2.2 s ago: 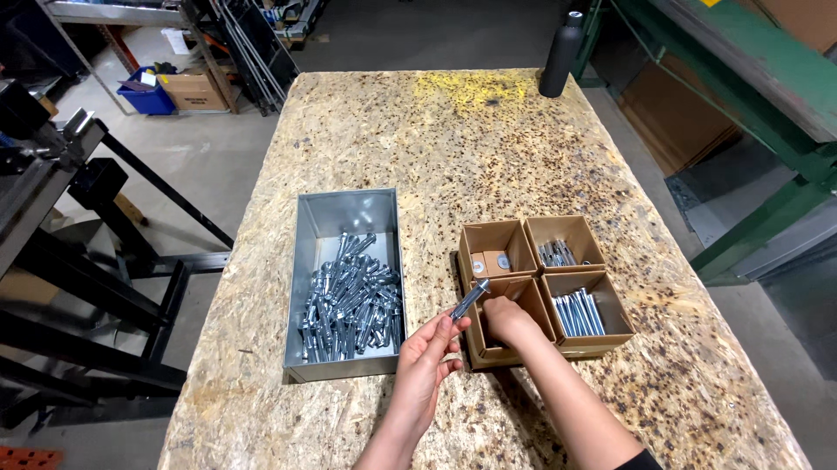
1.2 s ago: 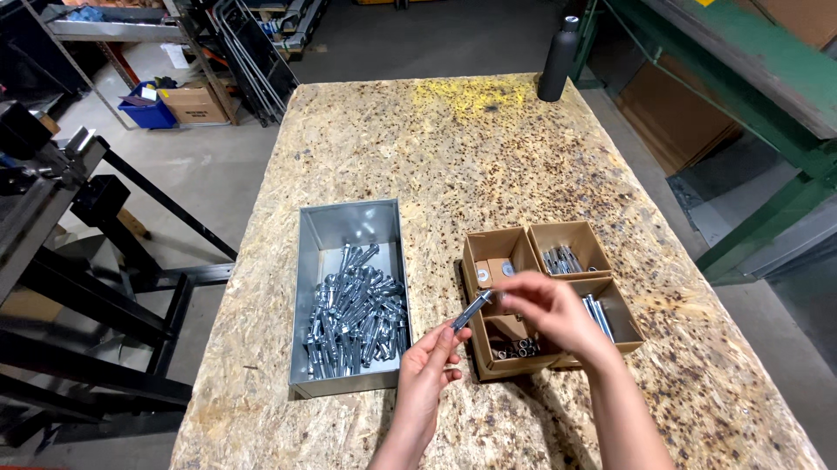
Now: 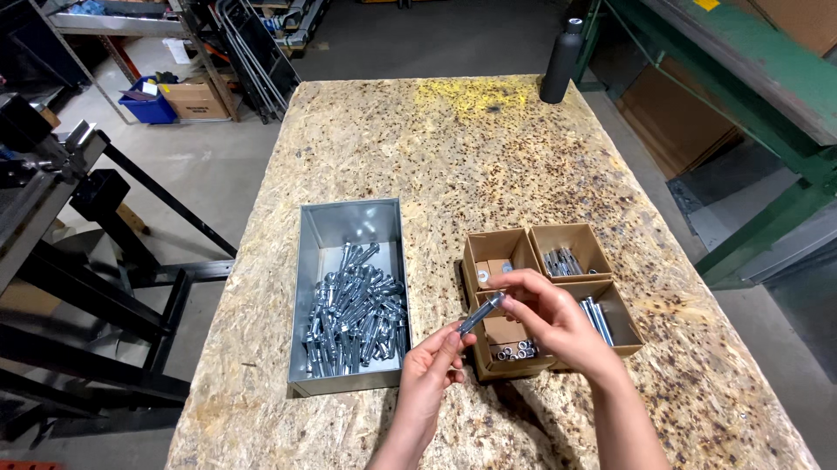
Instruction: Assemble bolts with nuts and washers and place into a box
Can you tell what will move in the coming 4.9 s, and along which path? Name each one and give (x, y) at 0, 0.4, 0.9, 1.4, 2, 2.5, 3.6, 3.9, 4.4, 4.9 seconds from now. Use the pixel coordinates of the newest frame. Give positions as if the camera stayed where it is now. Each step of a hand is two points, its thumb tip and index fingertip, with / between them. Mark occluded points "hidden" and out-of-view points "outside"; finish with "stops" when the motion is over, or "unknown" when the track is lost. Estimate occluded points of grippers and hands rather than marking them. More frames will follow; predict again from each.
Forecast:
steel anchor bolt: (480, 313) (480, 316) (482, 321) (481, 320) (480, 320) (475, 324) (351, 321) hidden hidden hidden
left hand: (459, 339)/(464, 320) (459, 340)/(464, 320) (462, 343)/(466, 322) (460, 343)/(464, 323) (460, 343)/(463, 321) (459, 346)/(461, 323) (365, 321)/(349, 314) (365, 322)/(337, 314) (387, 320)/(369, 310) (404, 325)/(396, 312)
right hand: (503, 304)/(486, 284) (509, 311)/(495, 277) (505, 303)/(517, 329) (515, 299)/(504, 305) (497, 302)/(497, 318) (501, 308)/(507, 333) (562, 329)/(584, 322) (584, 326)/(577, 322) (583, 331)/(558, 299) (588, 328)/(555, 295)

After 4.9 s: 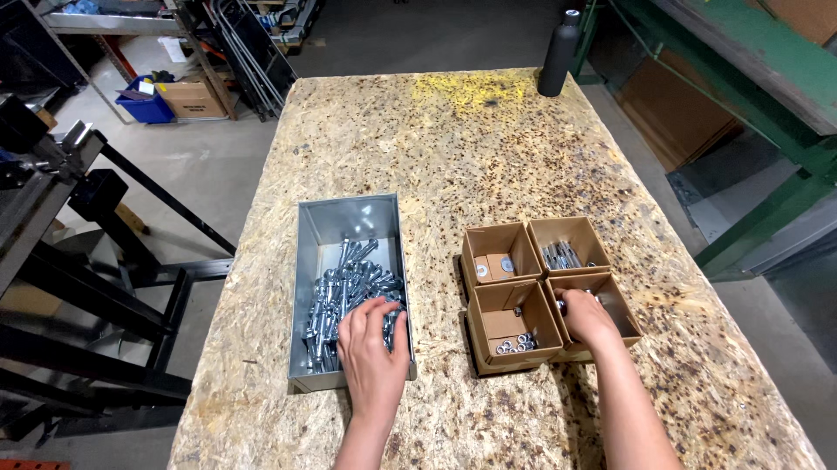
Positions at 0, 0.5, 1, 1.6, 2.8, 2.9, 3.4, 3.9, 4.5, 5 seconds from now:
steel anchor bolt: (565, 304) (559, 284) (495, 334) (473, 306) (479, 303) (478, 303) (465, 300) (459, 296) (453, 294) (469, 301)
metal anchor sleeve: hidden hidden hidden hidden (520, 267) (519, 267) (465, 304) (460, 300) (453, 298) (469, 305)
left hand: (404, 319)/(396, 306) (451, 327)/(450, 315) (481, 346)/(480, 336) (457, 337)/(459, 325) (463, 332)/(464, 322) (463, 333)/(464, 321) (471, 338)/(469, 317) (461, 333)/(455, 312) (456, 333)/(449, 311) (470, 338)/(465, 317)
right hand: (588, 321)/(555, 288) (558, 293)/(566, 268) (478, 356)/(473, 313) (551, 253)/(554, 260) (521, 265)/(517, 263) (521, 265)/(518, 263) (474, 304)/(464, 296) (488, 279)/(500, 273) (492, 284)/(499, 272) (488, 278)/(478, 266)

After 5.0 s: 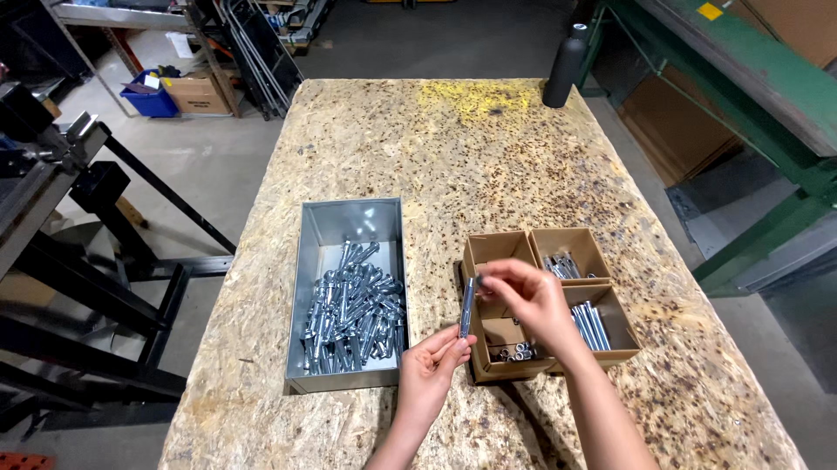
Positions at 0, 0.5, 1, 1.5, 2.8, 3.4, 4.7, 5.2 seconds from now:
steel anchor bolt: (467, 308) (471, 316) (473, 318) (468, 313) (469, 312) (480, 323) (473, 324) (471, 323)
metal anchor sleeve: (467, 312) (471, 320) (473, 320) (466, 315) (467, 315) (480, 323) (473, 324) (472, 322)
flat steel washer: (479, 279) (480, 287) (483, 296) (476, 293) (478, 291) (494, 306) hidden hidden
right hand: (486, 285)/(477, 274) (485, 299)/(477, 285) (484, 304)/(484, 291) (501, 333)/(502, 334) (492, 341)/(483, 338) (495, 305)/(480, 289) (474, 293)/(515, 316) (485, 308)/(483, 303)

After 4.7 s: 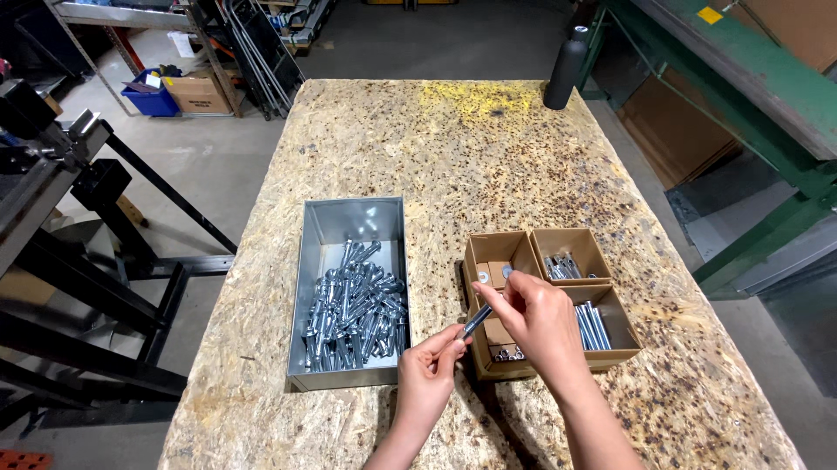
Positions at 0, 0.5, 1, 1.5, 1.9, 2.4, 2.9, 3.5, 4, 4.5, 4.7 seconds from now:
steel anchor bolt: (476, 321) (475, 320) (481, 319) (477, 319) (478, 319) (475, 319) (471, 319) (347, 299) (349, 306) hidden hidden
metal anchor sleeve: (476, 321) (475, 320) (481, 319) (477, 319) (478, 319) (475, 319) (471, 319) (347, 299) hidden hidden hidden
left hand: (462, 345)/(462, 322) (460, 344)/(461, 320) (462, 347)/(464, 325) (458, 346)/(460, 324) (458, 346)/(459, 324) (456, 345)/(459, 321) (449, 344)/(454, 321) (334, 328)/(330, 308) (346, 329)/(338, 315) (363, 322)/(350, 307) (393, 321)/(384, 306)
right hand: (478, 290)/(518, 313) (488, 304)/(487, 299) (505, 294)/(504, 306) (500, 307)/(488, 297) (504, 309)/(494, 300) (496, 297)/(506, 319) (489, 297)/(505, 323) (574, 309)/(582, 315) (579, 325)/(573, 324) (585, 327)/(588, 317) (583, 328)/(587, 308)

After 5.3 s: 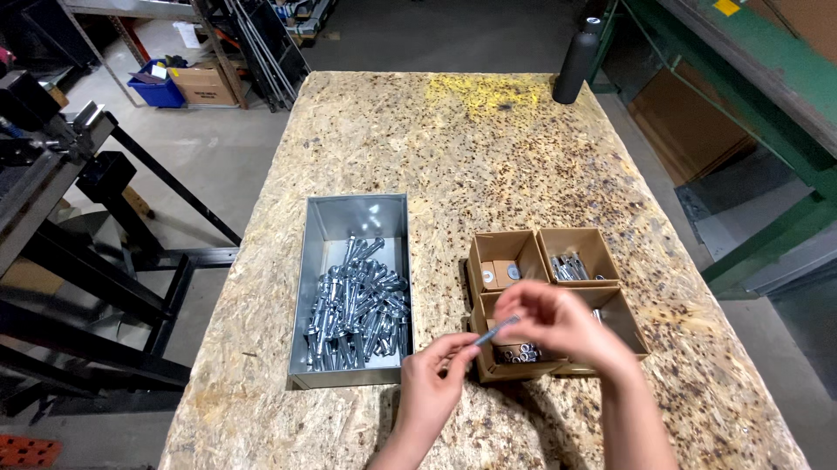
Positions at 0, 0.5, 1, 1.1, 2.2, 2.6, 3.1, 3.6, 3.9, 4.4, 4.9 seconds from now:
steel anchor bolt: (494, 332) (471, 311) (466, 309) (469, 309) (484, 315) (475, 311) (467, 305) (460, 305) (464, 306) (474, 308) (478, 315)
metal anchor sleeve: hidden hidden hidden hidden (508, 289) (473, 315) (465, 309) (459, 309) (463, 310) (473, 312) (478, 317)
left hand: (474, 353)/(479, 339) (461, 342)/(461, 328) (456, 339)/(457, 323) (457, 339)/(459, 323) (470, 346)/(471, 330) (472, 344)/(463, 317) (458, 339)/(453, 315) (454, 337)/(449, 313) (456, 337)/(453, 315) (466, 339)/(464, 317) (469, 341)/(467, 319)
right hand: (501, 340)/(496, 318) (533, 232)/(542, 234) (565, 267)/(575, 256) (566, 266)/(569, 261) (515, 277)/(502, 278) (472, 307)/(462, 306) (506, 268)/(509, 252) (507, 279)/(503, 279) (509, 272)/(506, 269) (483, 278)/(480, 274) (493, 296)/(492, 291)

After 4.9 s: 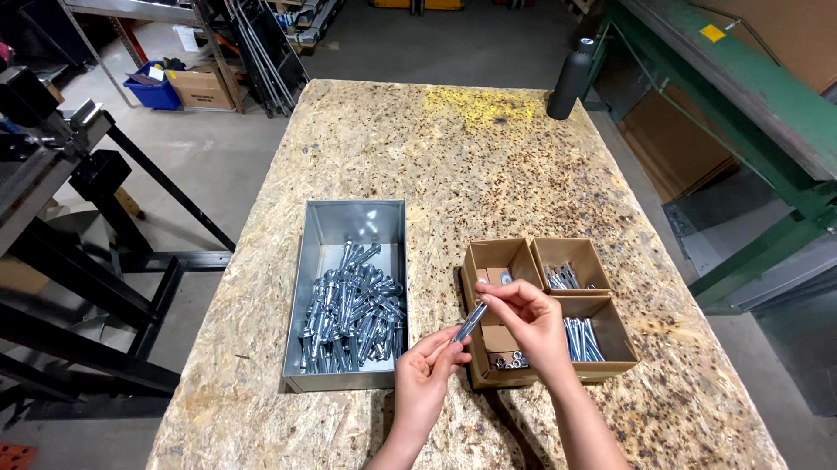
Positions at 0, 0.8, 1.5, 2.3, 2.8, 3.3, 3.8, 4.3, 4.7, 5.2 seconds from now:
flat steel washer: (484, 300) (488, 297) (484, 295) (483, 299) (496, 304) (499, 307) (499, 310) (497, 307) (495, 308) (491, 302)
right hand: (486, 302)/(484, 297) (502, 355)/(502, 340) (499, 359)/(492, 358) (497, 316)/(487, 308) (504, 307)/(496, 286) (505, 309)/(489, 296) (504, 315)/(489, 300) (503, 309)/(485, 295) (492, 295)/(504, 327) (504, 306)/(488, 287)

